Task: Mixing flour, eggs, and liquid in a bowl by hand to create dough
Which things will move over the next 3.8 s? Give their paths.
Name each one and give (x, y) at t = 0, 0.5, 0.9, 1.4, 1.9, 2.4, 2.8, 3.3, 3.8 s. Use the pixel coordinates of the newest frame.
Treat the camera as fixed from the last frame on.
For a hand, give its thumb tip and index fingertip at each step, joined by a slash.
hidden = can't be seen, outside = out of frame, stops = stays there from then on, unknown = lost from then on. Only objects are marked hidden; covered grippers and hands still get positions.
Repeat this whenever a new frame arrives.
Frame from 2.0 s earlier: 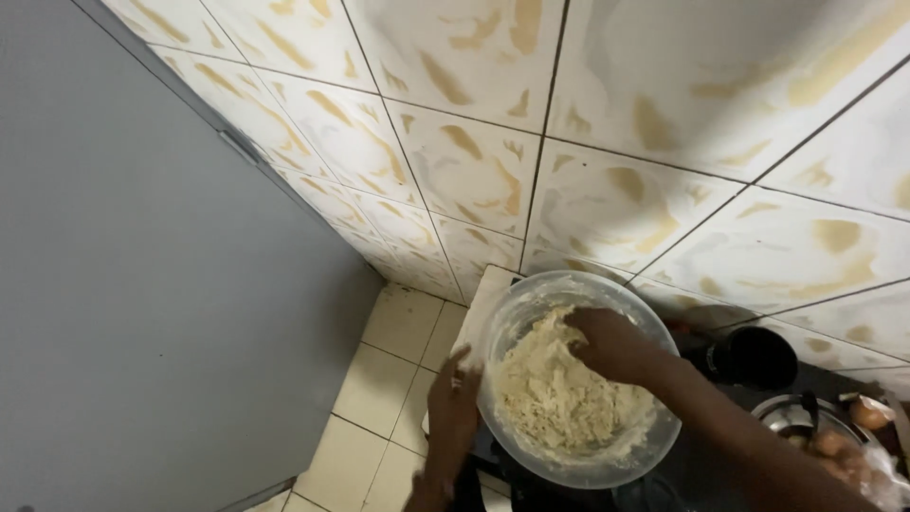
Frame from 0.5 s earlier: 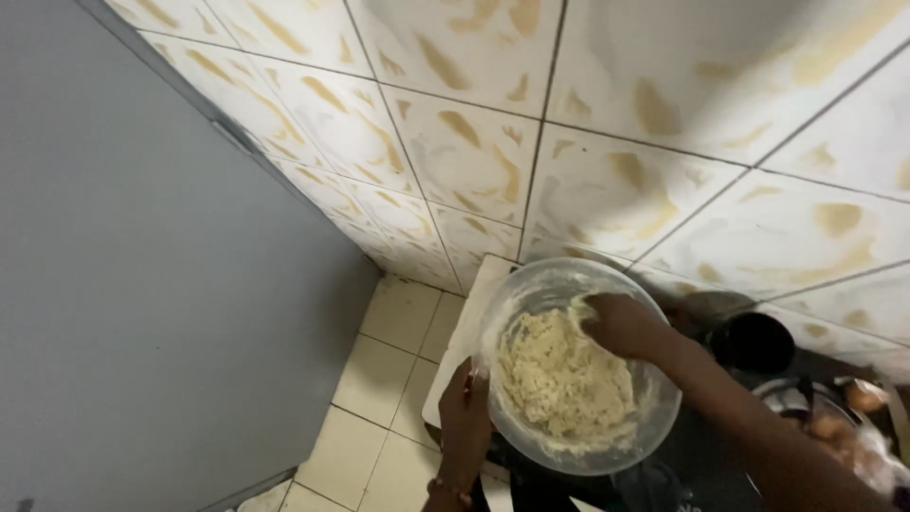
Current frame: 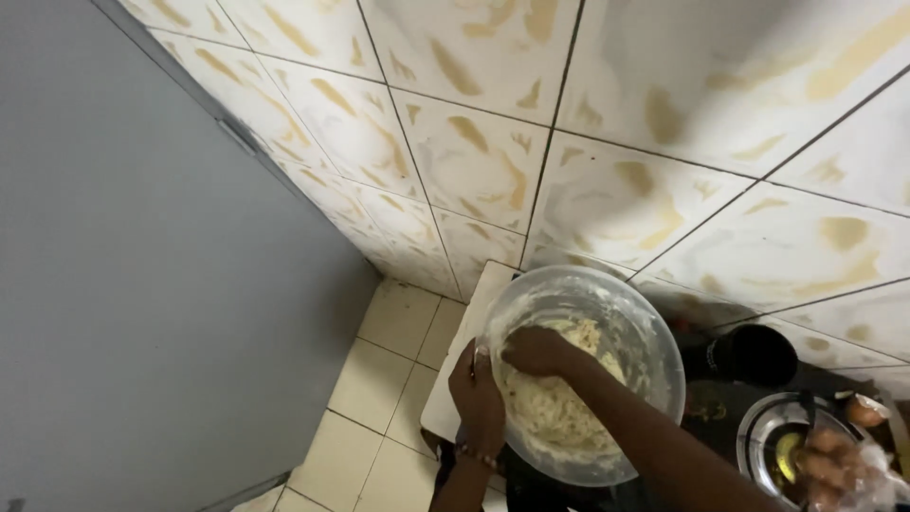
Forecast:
left hand: (483, 343)/(492, 328) (482, 340)/(497, 334) (490, 332)/(501, 326) (484, 346)/(489, 327) (487, 321)/(489, 305) (486, 320)/(499, 312) (482, 355)/(477, 346) (475, 342)/(471, 328) (477, 340)/(476, 326)
right hand: (514, 354)/(521, 354) (595, 394)/(580, 379) (594, 406)/(588, 392) (544, 313)/(545, 312) (509, 394)/(506, 372) (610, 420)/(598, 402) (592, 369)/(597, 357) (598, 339)/(579, 302) (502, 346)/(508, 333)

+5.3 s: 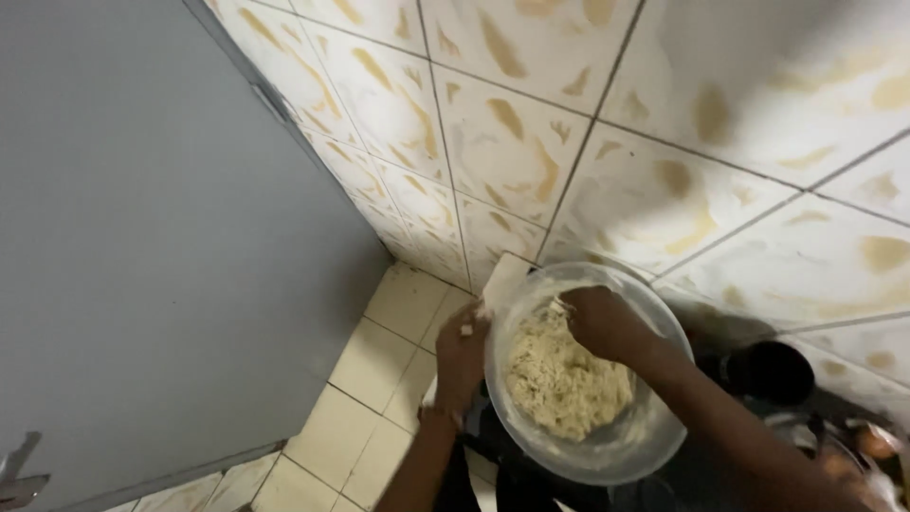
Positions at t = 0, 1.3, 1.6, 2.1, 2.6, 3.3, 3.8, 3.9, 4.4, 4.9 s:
pale yellow dough: (569, 377) (565, 378) (567, 374) (578, 381) (567, 377) (567, 387) (569, 379) (570, 385) (566, 396) (561, 397)
left hand: (489, 310)/(485, 297) (491, 318)/(487, 336) (485, 344)/(493, 369) (485, 336)/(503, 353) (491, 333)/(492, 369) (486, 335)/(504, 347) (490, 336)/(497, 365) (487, 336)/(494, 369) (492, 326)/(494, 303) (488, 323)/(494, 306)
right hand: (567, 318)/(561, 296) (598, 399)/(583, 388) (573, 333)/(576, 315) (549, 406)/(527, 375) (574, 383)/(563, 368) (527, 371)/(530, 357) (585, 421)/(578, 417) (577, 413)/(573, 406) (585, 317)/(590, 313) (547, 319)/(556, 316)

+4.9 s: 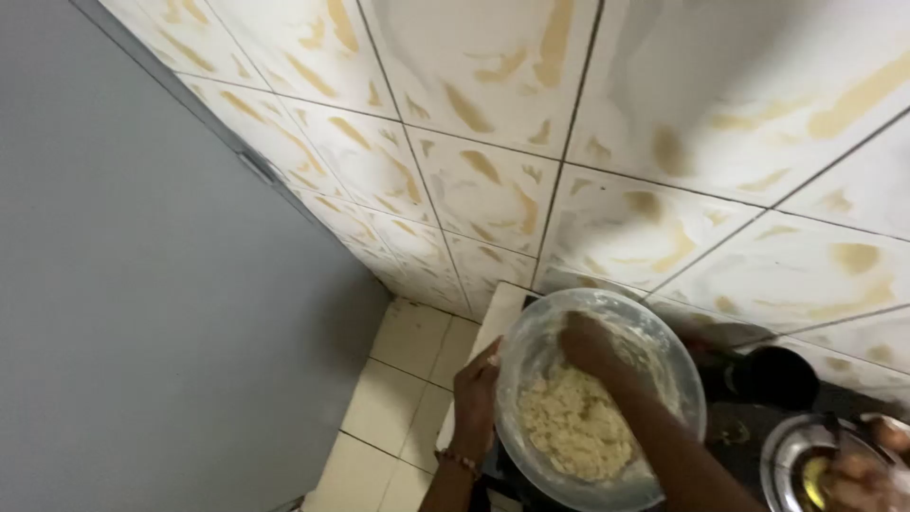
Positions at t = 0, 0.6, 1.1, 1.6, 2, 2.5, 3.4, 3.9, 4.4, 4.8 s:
pale yellow dough: (577, 420) (582, 408) (584, 406) (579, 407) (586, 415) (597, 412) (581, 405) stops
left hand: (495, 355)/(499, 336) (494, 353)/(497, 340) (495, 356)/(498, 343) (494, 374)/(507, 379) (501, 338)/(511, 335) (511, 330)/(521, 349) (500, 381)/(489, 363) (504, 359)/(512, 377) (509, 358)/(501, 393) (501, 393)/(510, 380)
right hand: (553, 340)/(561, 337) (531, 384)/(528, 375) (533, 367)/(529, 364) (550, 351)/(560, 346) (522, 426)/(519, 398) (648, 437)/(621, 428) (564, 355)/(563, 333) (552, 430)/(539, 399) (595, 393)/(588, 385) (597, 354)/(587, 323)

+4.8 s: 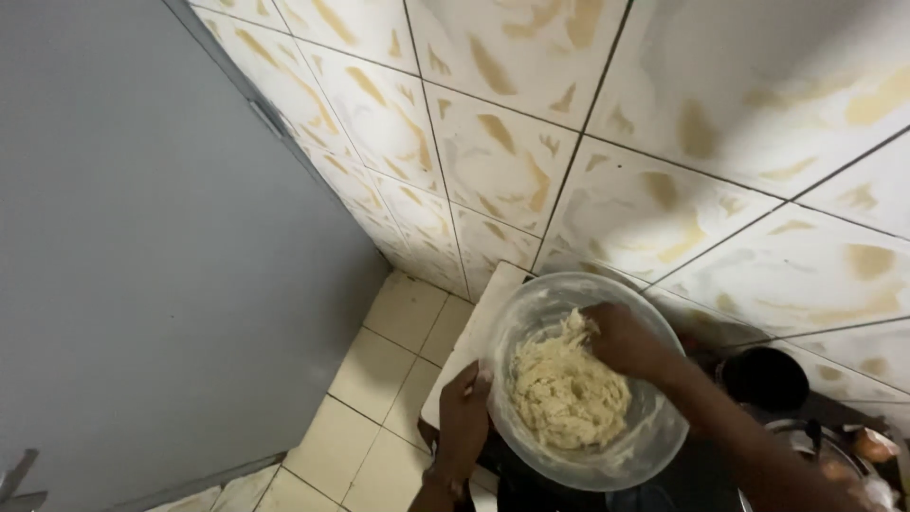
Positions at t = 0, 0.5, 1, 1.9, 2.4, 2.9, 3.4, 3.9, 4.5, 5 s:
pale yellow dough: (570, 388) (561, 384) (559, 380) (546, 376) (553, 388) (558, 378) (567, 389) (565, 386) (557, 379) (569, 392)
left hand: (489, 364)/(499, 353) (484, 373)/(486, 363) (482, 383)/(490, 361) (484, 350)/(486, 331) (489, 346)/(501, 332) (483, 336)/(487, 321) (489, 329)/(492, 317) (483, 381)/(497, 359) (480, 354)/(476, 337) (481, 340)/(485, 330)
right hand: (588, 338)/(582, 307) (577, 330)/(582, 336) (579, 348)/(575, 321) (537, 322)/(545, 327) (543, 312)/(553, 306) (500, 387)/(517, 380) (586, 408)/(582, 402) (609, 359)/(605, 342) (518, 337)/(530, 339) (571, 400)/(556, 391)

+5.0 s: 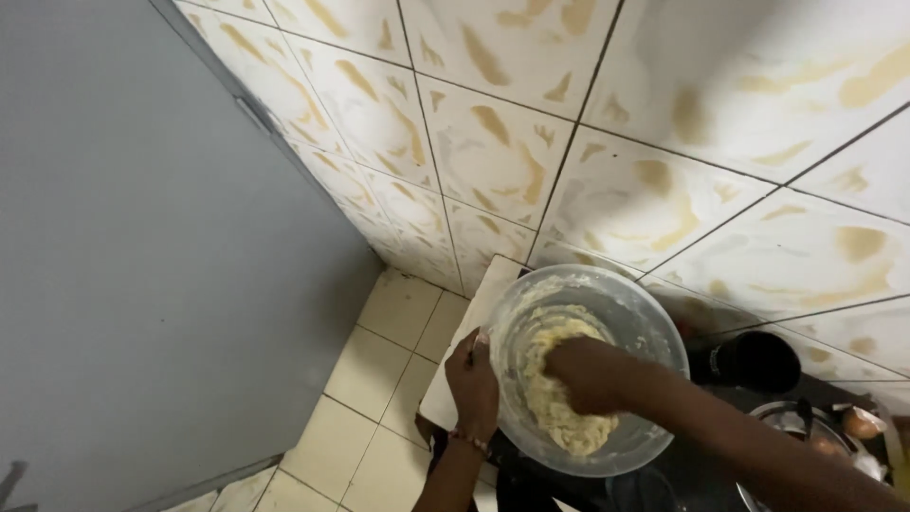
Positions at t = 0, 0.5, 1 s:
right hand: (571, 392)/(556, 384) (586, 401)/(568, 390) (547, 350)/(550, 322)

